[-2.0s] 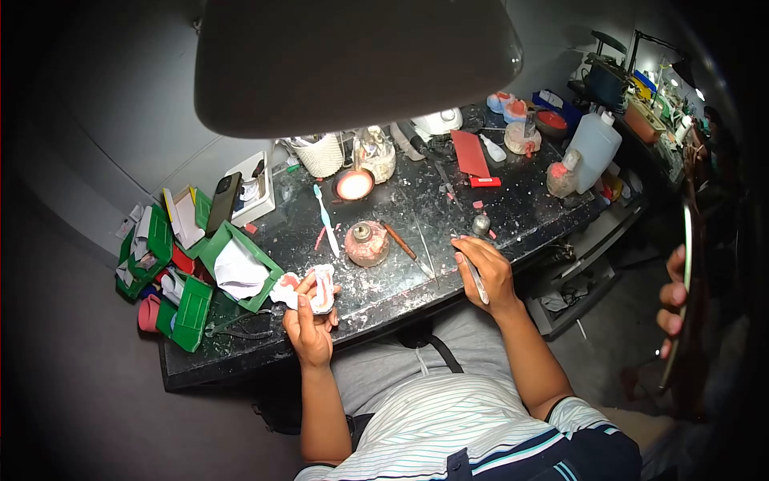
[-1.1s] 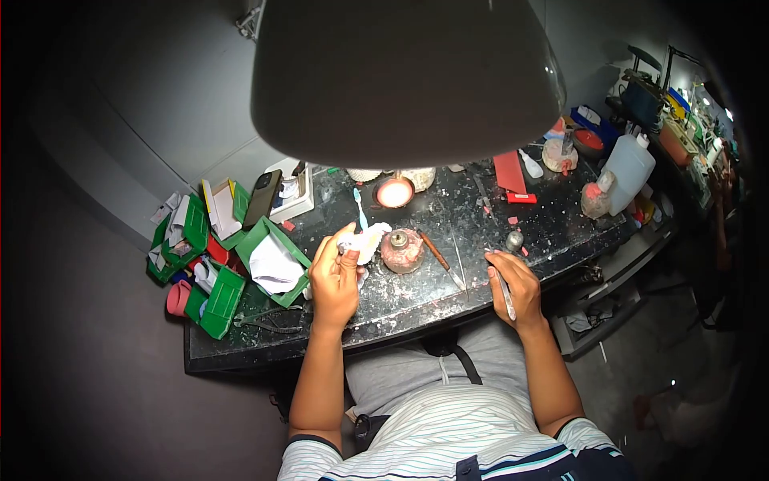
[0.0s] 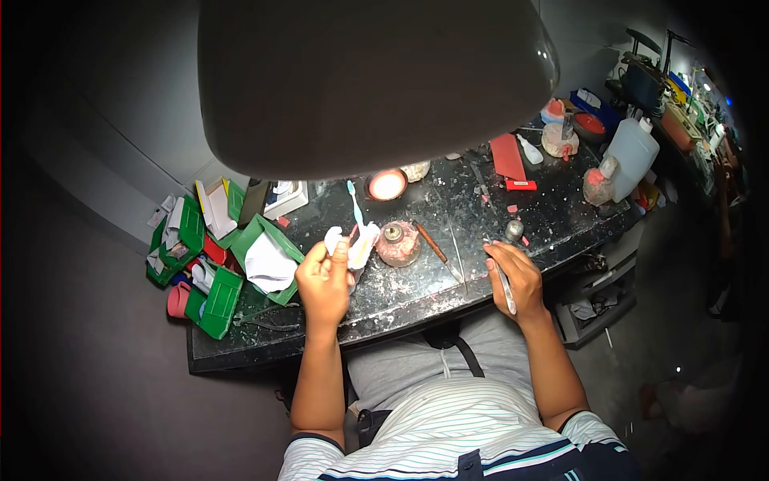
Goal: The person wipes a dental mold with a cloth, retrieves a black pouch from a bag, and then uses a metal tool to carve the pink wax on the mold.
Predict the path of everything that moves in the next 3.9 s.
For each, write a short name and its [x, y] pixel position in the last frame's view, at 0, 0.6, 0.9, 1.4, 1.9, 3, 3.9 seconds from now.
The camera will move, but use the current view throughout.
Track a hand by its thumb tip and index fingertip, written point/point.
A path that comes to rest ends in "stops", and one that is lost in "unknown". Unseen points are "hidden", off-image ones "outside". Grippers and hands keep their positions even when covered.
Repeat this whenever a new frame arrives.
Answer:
white horseshoe dental mold with pink wax: [357, 247] [350, 270] [351, 273] [369, 269] [371, 271] [360, 276] [360, 276]
metal wax carving tool: [505, 285] [506, 284] [494, 281] [489, 239] hidden hidden [474, 225]
blue bag with pink straps: hidden hidden hidden hidden [257, 419] [288, 411] [312, 430]
left hand: [342, 243]/[346, 241] [314, 261]/[342, 272] [338, 266]/[348, 273] [357, 281]/[338, 264] [356, 293]/[332, 273] [297, 426]/[300, 416] [299, 455]/[299, 443]
right hand: [494, 261]/[491, 248] [493, 261]/[490, 249] [492, 263]/[495, 243] [493, 237]/[489, 204] [478, 215]/[477, 194] [314, 414]/[309, 407] [298, 429]/[282, 419]

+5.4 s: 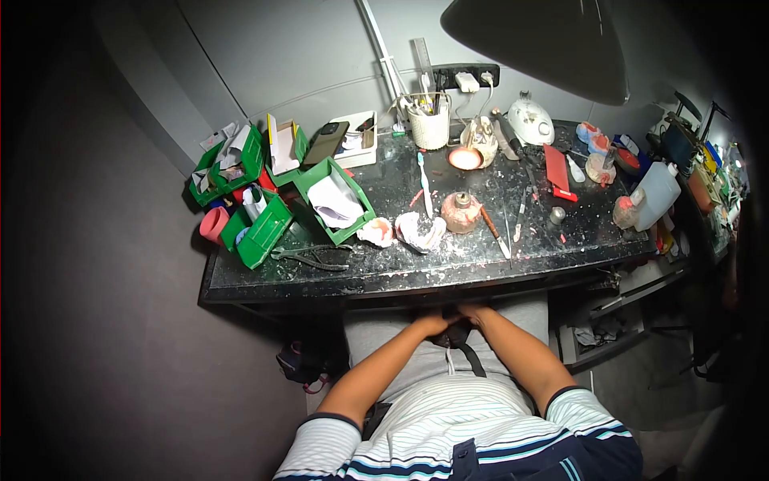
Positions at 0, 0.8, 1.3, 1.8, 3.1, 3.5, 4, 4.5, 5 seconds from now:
left hand: [457, 317]/[447, 300] [444, 293]/[436, 282] [439, 290]/[430, 277] [419, 287]/[430, 285] [431, 290]/[428, 288] [408, 284]/[401, 280] [458, 308]/[447, 293] [450, 303]/[445, 296] [440, 327]/[432, 312]
right hand: [448, 294]/[446, 287] [454, 289]/[451, 281] [442, 306]/[442, 295] [451, 291]/[452, 281] [463, 290]/[455, 290] [468, 283]/[464, 281] [455, 302]/[452, 294] [446, 303]/[453, 283] [457, 312]/[457, 299]

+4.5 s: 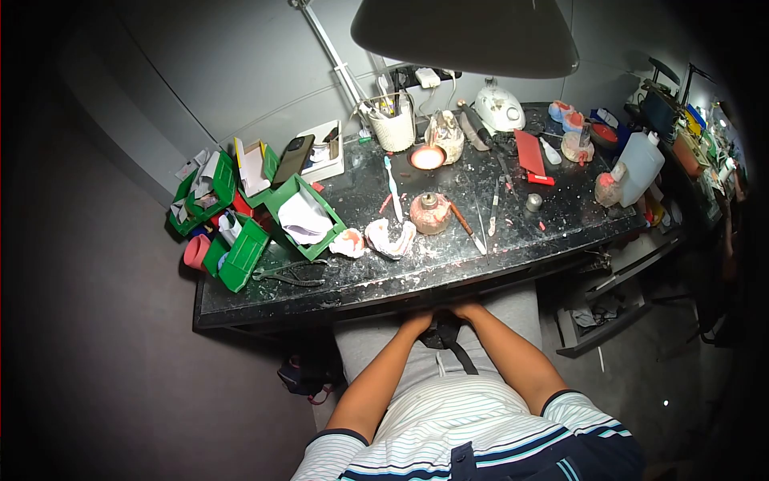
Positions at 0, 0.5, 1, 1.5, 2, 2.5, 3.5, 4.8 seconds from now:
dark gray sock: hidden hidden [458, 329] [468, 359] [481, 349] [476, 342] [503, 298] hidden
left hand: [437, 302]/[432, 296] [429, 327]/[420, 313] [446, 339]/[442, 334] [469, 375]/[464, 380] [460, 343]/[459, 342] [435, 339]/[425, 344] [492, 310]/[487, 300] [458, 331]/[455, 329]
right hand: [434, 303]/[439, 282] [445, 311]/[444, 298] [474, 329]/[473, 321] [484, 349]/[486, 344] [488, 345]/[486, 339] [515, 331]/[511, 329] [513, 307]/[515, 304] [503, 336]/[505, 334]

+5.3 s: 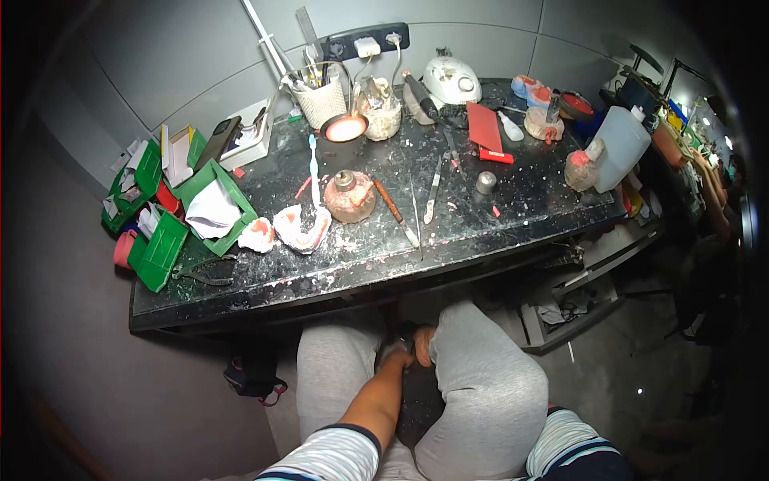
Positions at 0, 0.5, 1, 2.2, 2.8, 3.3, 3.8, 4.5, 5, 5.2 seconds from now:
dark gray sock: hidden hidden hidden [385, 360] [397, 344] [394, 355] [381, 369] [389, 356] [396, 332] [384, 340]
left hand: [406, 357]/[401, 355] [416, 348]/[412, 348] [421, 350]/[415, 350] [357, 334]/[378, 350] [394, 354]/[392, 335] [372, 350]/[379, 340] [368, 378]/[374, 345] [381, 351]/[374, 340] [367, 336]/[369, 336] [340, 323]/[341, 323]
right hand: [459, 342]/[461, 341] [461, 348]/[462, 349] [466, 355]/[466, 357] [395, 354]/[400, 344] [409, 349]/[414, 345] [410, 348]/[411, 346] [396, 376]/[401, 364] [392, 366]/[402, 363] [423, 332]/[427, 328] [409, 348]/[416, 343]

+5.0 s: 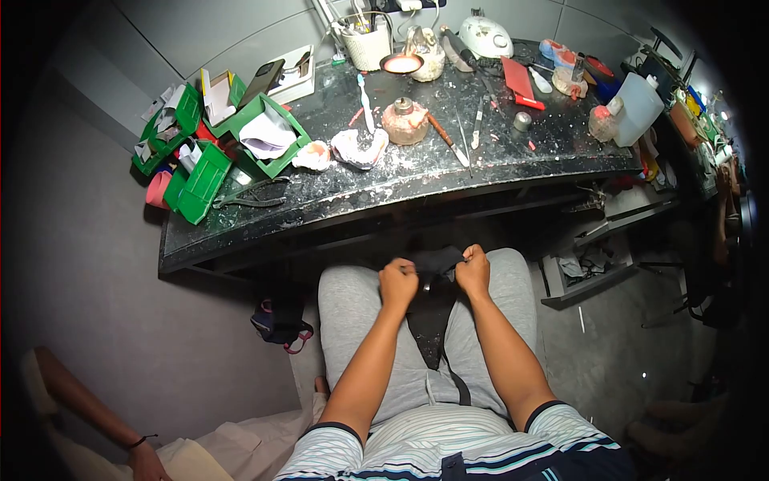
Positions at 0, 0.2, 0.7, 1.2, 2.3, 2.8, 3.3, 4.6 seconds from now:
dark gray sock: [435, 261] [423, 269] [443, 274] [415, 261] hidden hidden hidden hidden
left hand: [407, 265]/[408, 265] [380, 254]/[379, 254] [439, 267]/[434, 272] [404, 262]/[398, 254] [393, 269]/[382, 261] [382, 295]/[372, 290] [374, 306]/[365, 303] [363, 309]/[358, 306]
right hand: [459, 262]/[464, 258] [448, 275]/[455, 271] [438, 260]/[455, 267] [429, 256]/[429, 249] [426, 247]/[427, 244] [427, 261]/[428, 261] [417, 263]/[419, 263] [514, 304]/[512, 309]

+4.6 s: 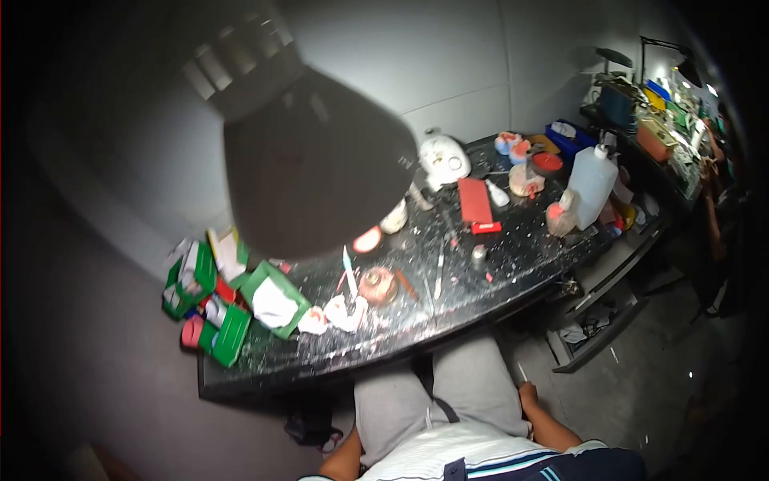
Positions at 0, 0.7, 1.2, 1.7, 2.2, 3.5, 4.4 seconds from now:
white horseshoe dental mold with pink wax: [346, 314] [346, 314] [346, 314] [349, 314] [356, 318] [349, 318] [368, 341]
metal wax carving tool: [439, 274] [439, 274] [439, 274] [436, 277] [433, 280] hidden [426, 331]
left hand: [379, 418]/[375, 415] [365, 381]/[363, 381] [357, 416]/[355, 414] [329, 309]/[320, 295] [352, 337]/[331, 314] [315, 320]/[324, 309] [366, 348]/[331, 308]
right hand: [518, 387]/[518, 391] [528, 399]/[527, 398] [517, 383]/[520, 382] [423, 257]/[428, 251] [419, 278]/[428, 273] [440, 261]/[440, 257] [389, 335]/[384, 327]

